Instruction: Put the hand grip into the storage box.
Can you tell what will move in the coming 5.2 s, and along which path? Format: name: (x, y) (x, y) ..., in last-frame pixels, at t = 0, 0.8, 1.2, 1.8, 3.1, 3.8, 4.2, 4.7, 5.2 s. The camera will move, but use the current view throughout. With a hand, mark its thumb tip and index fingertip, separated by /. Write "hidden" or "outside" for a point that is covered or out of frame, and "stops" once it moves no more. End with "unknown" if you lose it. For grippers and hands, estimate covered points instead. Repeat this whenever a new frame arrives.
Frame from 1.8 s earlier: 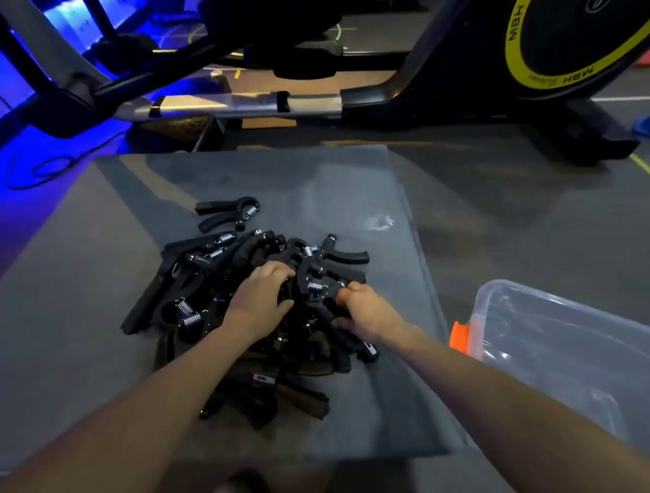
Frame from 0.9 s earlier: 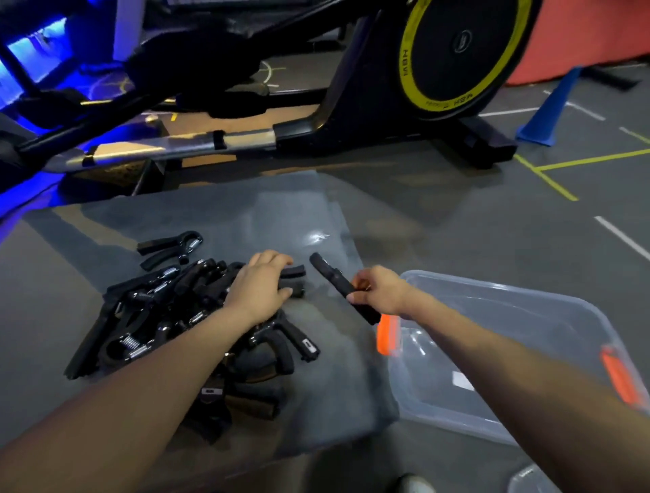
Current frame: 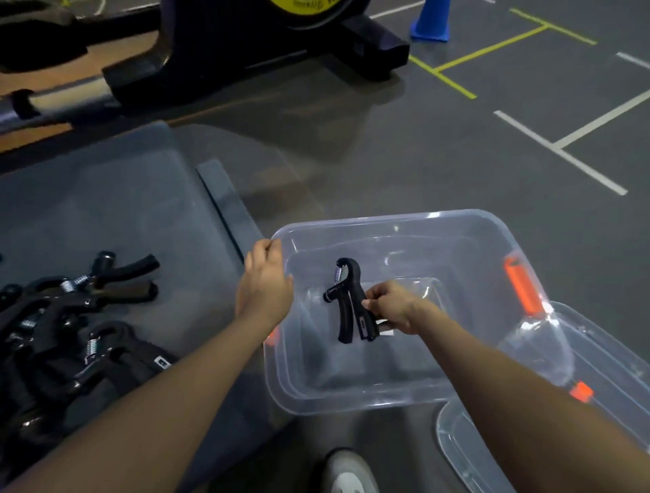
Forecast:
black hand grip: (350, 300) (329, 313) (320, 323) (320, 323) (320, 323) (320, 323) hidden hidden hidden
black hand grip: (120, 354) (120, 354) (120, 354) (120, 354) (307, 278) (335, 304) (332, 312) (327, 324) (327, 324)
left hand: (285, 272)/(276, 238) (281, 267)/(269, 233) (279, 266)/(267, 240) (72, 383)/(69, 350) (256, 302)/(250, 271) (274, 285)/(261, 251) (276, 286)/(261, 254) (282, 281)/(264, 249) (141, 337)/(133, 309)
right hand: (365, 302)/(365, 308) (352, 325)/(336, 320) (340, 291)/(337, 277) (170, 335)/(172, 320) (346, 301)/(352, 304) (353, 328)/(356, 322) (356, 321)/(355, 317) (338, 314)/(340, 301) (223, 299)/(236, 278)

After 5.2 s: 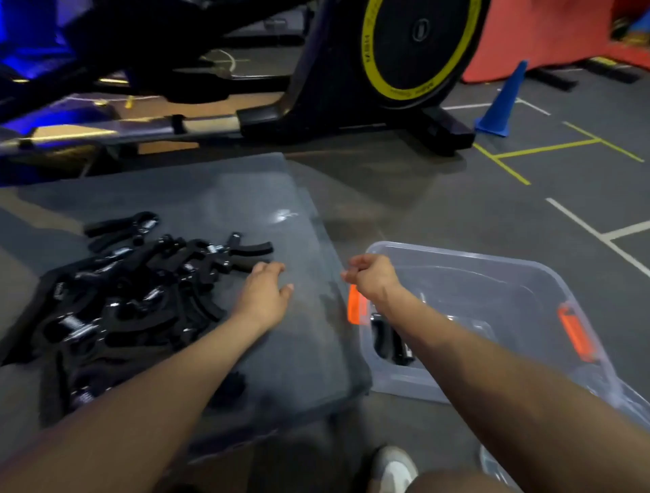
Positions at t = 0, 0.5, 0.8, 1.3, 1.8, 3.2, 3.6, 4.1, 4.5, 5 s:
black hand grip: (170, 364) (170, 364) (170, 364) (198, 343) (268, 271) (404, 310) (395, 317) stops
left hand: (288, 286)/(280, 268) (150, 343)/(146, 314) (153, 350)/(152, 321) (189, 329)/(184, 308) (259, 246)/(251, 257) (378, 290)/(366, 257) (377, 297)/(364, 262) (377, 291)/(366, 260) (299, 265)/(293, 246) (223, 259)/(221, 240)
right hand: (341, 277)/(348, 267) (204, 299)/(210, 288) (221, 332)/(234, 320) (242, 323)/(245, 323) (278, 265)/(281, 253) (409, 328)/(415, 326) (405, 335)/(410, 327) (409, 303)/(412, 293) (348, 248)/(355, 236) (258, 268)/(265, 256)

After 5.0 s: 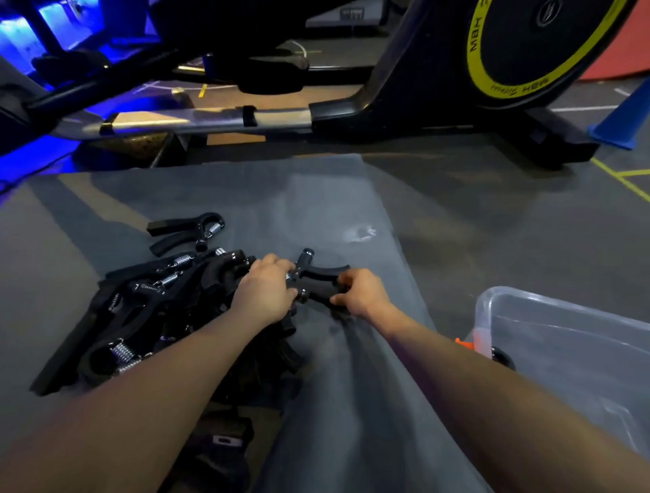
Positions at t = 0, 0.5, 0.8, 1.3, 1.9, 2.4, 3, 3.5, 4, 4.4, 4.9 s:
black hand grip: (315, 278) (319, 278) (351, 279) (392, 259) (465, 238) (612, 339) (533, 385) (520, 396) stops
black hand grip: hidden hidden (332, 312) (332, 312) (332, 312) (332, 312) (332, 312) (332, 312) (332, 312) (322, 312) (352, 292)
left hand: (295, 287)/(293, 261) (296, 280)/(297, 261) (323, 272)/(319, 252) (354, 272)/(344, 253) (448, 248)/(447, 250) (519, 337)/(503, 308) (491, 340)/(478, 295) (497, 340)/(477, 296) (358, 298)/(353, 278) (302, 297)/(298, 278) (325, 286)/(322, 281)
right hand: (333, 299)/(340, 282) (335, 297)/(337, 282) (380, 296)/(377, 283) (411, 281)/(414, 268) (485, 271)/(471, 255) (591, 372)/(582, 358) (518, 408)/(524, 400) (523, 392)/(522, 370) (424, 289)/(430, 276) (319, 329)/(336, 319) (359, 308)/(367, 303)

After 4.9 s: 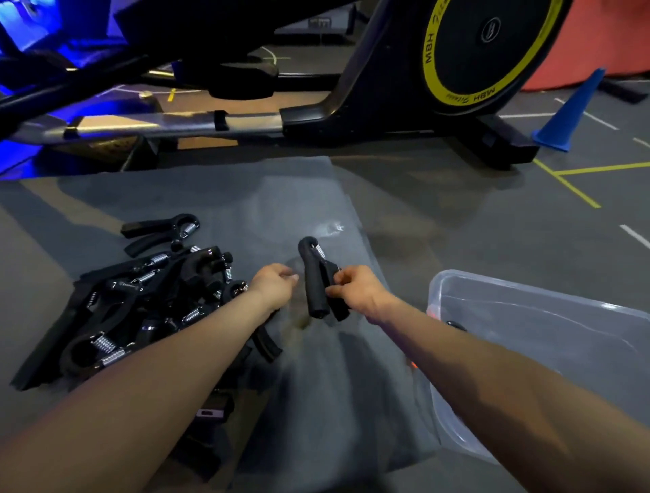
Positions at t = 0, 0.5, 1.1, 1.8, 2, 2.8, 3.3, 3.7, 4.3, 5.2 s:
black hand grip: (319, 278) (404, 259) (513, 277) (485, 351) (470, 349) (460, 356) stops
black hand grip: (245, 308) (245, 308) (245, 308) (245, 308) (245, 308) (245, 308) (245, 308) (245, 308) (244, 322) (500, 297)
left hand: (296, 276)/(293, 273) (394, 265)/(401, 265) (488, 279)/(468, 273) (435, 325)/(434, 288) (437, 327)/(433, 288) (434, 328)/(423, 285) (357, 295)/(348, 273) (219, 322)/(215, 292) (202, 323)/(201, 295) (465, 258)/(467, 246)
right hand: (327, 295)/(333, 289) (399, 277)/(388, 268) (501, 300)/(502, 289) (477, 363)/(487, 355) (463, 357)/(471, 353) (475, 364)/(461, 345) (411, 286)/(415, 268) (283, 316)/(286, 302) (249, 336)/(262, 325) (502, 327)/(501, 330)

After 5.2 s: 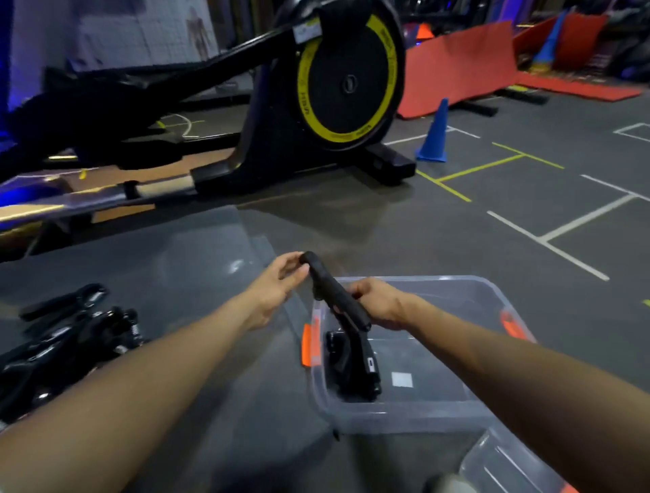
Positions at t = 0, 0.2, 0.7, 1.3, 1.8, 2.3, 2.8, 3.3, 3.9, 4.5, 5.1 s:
black hand grip: (333, 290) (351, 294) (376, 305) (401, 344) (396, 354) (397, 356) stops
black hand grip: (86, 464) (86, 464) (86, 464) (86, 464) (86, 464) (86, 464) (86, 464) (86, 464) (67, 456) (124, 362) (341, 301)
left hand: (306, 267)/(309, 257) (324, 261)/(327, 260) (365, 273)/(362, 273) (373, 361)/(360, 316) (375, 373)/(363, 326) (376, 373)/(364, 327) (344, 323)/(337, 304) (127, 391)/(121, 361) outside/(36, 446) (109, 378)/(68, 352) (326, 293)/(306, 284)
right hand: (346, 313)/(334, 314) (352, 320)/(351, 320) (387, 320)/(392, 314) (408, 352)/(410, 350) (407, 364)/(405, 361) (412, 364)/(397, 347) (372, 325)/(370, 317) (185, 362)/(189, 346) (94, 456)/(105, 433) (164, 349)/(174, 352) (378, 308)/(383, 308)

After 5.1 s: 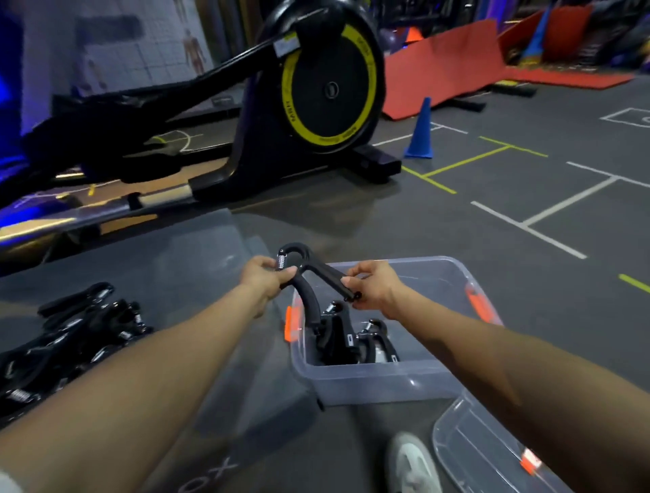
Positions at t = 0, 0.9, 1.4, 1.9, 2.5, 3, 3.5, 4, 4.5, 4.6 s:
black hand grip: (310, 276) (383, 307) (376, 330) (376, 334) (375, 335) (364, 330) stops
black hand grip: hidden hidden hidden hidden hidden hidden (88, 371) (88, 371) (90, 365) (94, 353)
left hand: (296, 270)/(279, 263) (348, 284)/(344, 260) (332, 291)/(333, 260) (334, 291)/(333, 260) (331, 294)/(331, 265) (294, 280)/(293, 259) (116, 392)/(109, 373) (86, 405)/(75, 390) (82, 391)/(83, 378) (93, 375)/(92, 365)
right hand: (341, 280)/(345, 280) (400, 328)/(408, 324) (394, 345)/(398, 341) (386, 342)/(388, 339) (385, 347)/(386, 340) (317, 281)/(323, 265) (177, 348)/(188, 331) (142, 383)/(156, 364) (157, 366)/(170, 351) (159, 358)/(172, 345)

